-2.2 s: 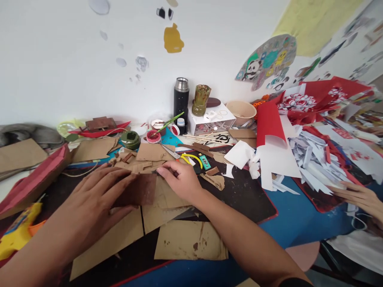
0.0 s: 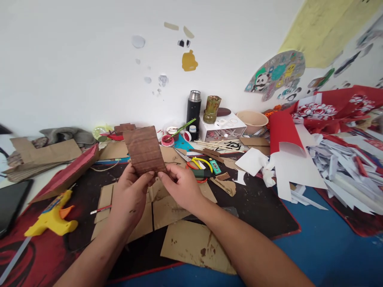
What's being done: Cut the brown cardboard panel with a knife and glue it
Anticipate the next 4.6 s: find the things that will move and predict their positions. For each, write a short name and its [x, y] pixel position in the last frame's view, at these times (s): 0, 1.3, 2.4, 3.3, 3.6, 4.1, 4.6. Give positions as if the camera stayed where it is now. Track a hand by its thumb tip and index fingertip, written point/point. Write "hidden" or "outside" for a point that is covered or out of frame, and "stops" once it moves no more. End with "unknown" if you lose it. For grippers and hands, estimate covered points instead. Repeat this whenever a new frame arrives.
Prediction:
brown cardboard panel: [144, 150] [145, 148] [146, 151] [149, 150] [150, 152] stops
left hand: [156, 170]/[150, 164] [158, 169]/[152, 166] [159, 171]/[154, 168] [160, 171]/[154, 168] [159, 172]/[152, 166] [164, 172]/[160, 169] [162, 173]/[156, 171]
right hand: [158, 175]/[160, 180] [158, 173]/[157, 178] [159, 169]/[161, 172] [162, 170]/[164, 174] [160, 171]/[161, 172] [162, 167]/[165, 169] [160, 172]/[165, 176]

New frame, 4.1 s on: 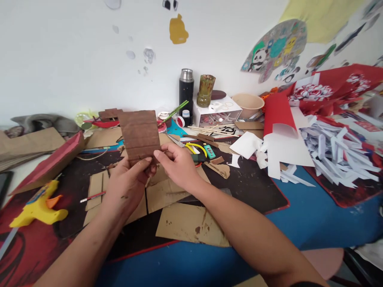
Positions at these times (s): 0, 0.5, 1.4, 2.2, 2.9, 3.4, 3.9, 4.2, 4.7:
left hand: [154, 156]/[150, 154] [152, 157]/[145, 155] [149, 153]/[147, 149] [149, 154]/[147, 150] [151, 154]/[149, 148] [148, 153]/[146, 150] [148, 153]/[145, 150] [146, 154]/[146, 147] [150, 154]/[147, 148]
right hand: [152, 151]/[156, 154] [150, 156]/[156, 161] [152, 150]/[158, 155] [152, 152]/[157, 155] [152, 154]/[156, 157] [149, 158]/[153, 159] [147, 162]/[151, 164] [150, 151]/[157, 155] [151, 146]/[160, 154]

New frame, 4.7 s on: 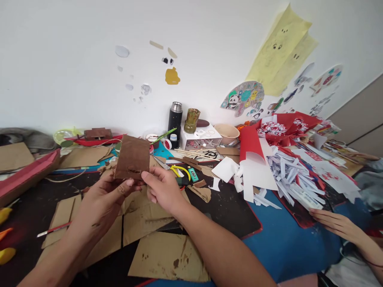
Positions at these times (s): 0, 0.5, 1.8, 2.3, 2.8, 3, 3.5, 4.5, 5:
brown cardboard panel: [133, 159] [136, 156] [137, 156] [131, 153] [118, 159] [126, 167] [137, 174] [125, 161] [129, 161]
left hand: [135, 179]/[132, 172] [135, 180]/[132, 177] [129, 175]/[125, 181] [131, 176]/[124, 176] [140, 181]/[132, 176] [139, 182]/[133, 181] [138, 185]/[133, 184] [134, 181]/[127, 173] [134, 180]/[129, 174]

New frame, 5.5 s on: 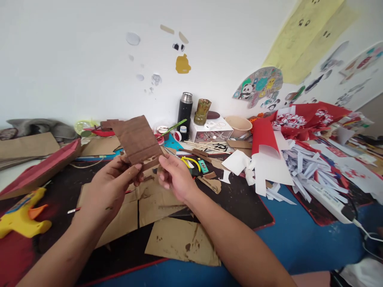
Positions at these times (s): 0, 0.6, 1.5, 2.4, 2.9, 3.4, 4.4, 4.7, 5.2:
brown cardboard panel: [138, 142] [147, 141] [109, 125] [112, 128] [114, 129] [113, 131] [134, 139] [142, 141] [141, 141]
long dark green utility knife: [194, 171] [194, 171] [194, 171] [172, 172] [169, 170] [151, 166] [151, 169] [153, 170] [154, 171]
left hand: [146, 167]/[140, 162] [143, 163]/[140, 164] [114, 150]/[110, 150] [118, 152]/[114, 151] [117, 153]/[113, 151] [119, 154]/[111, 155] [129, 161]/[121, 160] [131, 162]/[126, 159] [132, 163]/[126, 160]
right hand: [157, 156]/[159, 162] [152, 161]/[155, 163] [158, 176]/[163, 177] [180, 177]/[182, 172] [177, 177]/[177, 169] [153, 176]/[156, 166] [153, 180]/[153, 170] stops

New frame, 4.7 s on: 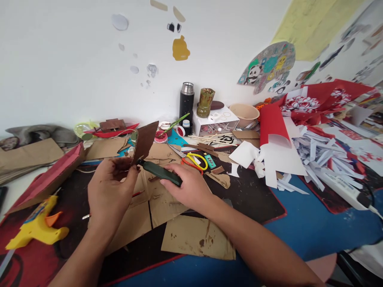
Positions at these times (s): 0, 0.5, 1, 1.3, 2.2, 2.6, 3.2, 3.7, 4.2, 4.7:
brown cardboard panel: [145, 142] [144, 141] [147, 144] [150, 145] [151, 146] [152, 147] [147, 144] [141, 141] [163, 153] [163, 155]
long dark green utility knife: [160, 172] [161, 173] [160, 173] [161, 174] [164, 172] [162, 175] [160, 182] [161, 200] stops
right hand: [161, 181]/[161, 170] [161, 181]/[161, 170] [161, 181]/[161, 170] [160, 180]/[160, 171] [163, 181]/[163, 170] [162, 182]/[161, 171] [161, 190]/[159, 178] [162, 180]/[163, 172] [160, 186]/[163, 174] [162, 186]/[163, 172]

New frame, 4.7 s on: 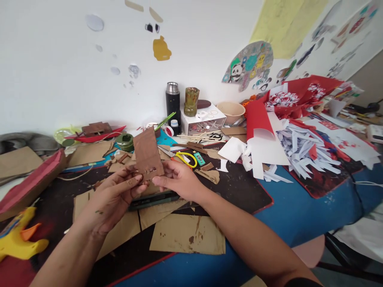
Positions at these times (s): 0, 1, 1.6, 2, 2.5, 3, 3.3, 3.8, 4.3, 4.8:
brown cardboard panel: [148, 155] [149, 155] [132, 145] [132, 146] [132, 147] [124, 143] [126, 146] [114, 142] [123, 145] [134, 152]
small teal utility knife: [199, 159] [199, 159] [199, 159] [198, 159] [197, 158] [167, 173] [151, 175] [153, 175] [154, 168] [160, 178]
left hand: [145, 178]/[136, 170] [146, 174]/[138, 159] [136, 170]/[123, 158] unknown
right hand: [146, 185]/[150, 172] [152, 171]/[156, 173] [162, 160]/[164, 162] [198, 156]/[203, 158] [196, 159]/[202, 160] [157, 180]/[169, 170] [134, 184]/[147, 173] [138, 164]/[151, 175] [144, 157]/[142, 172] [138, 175]/[149, 171]

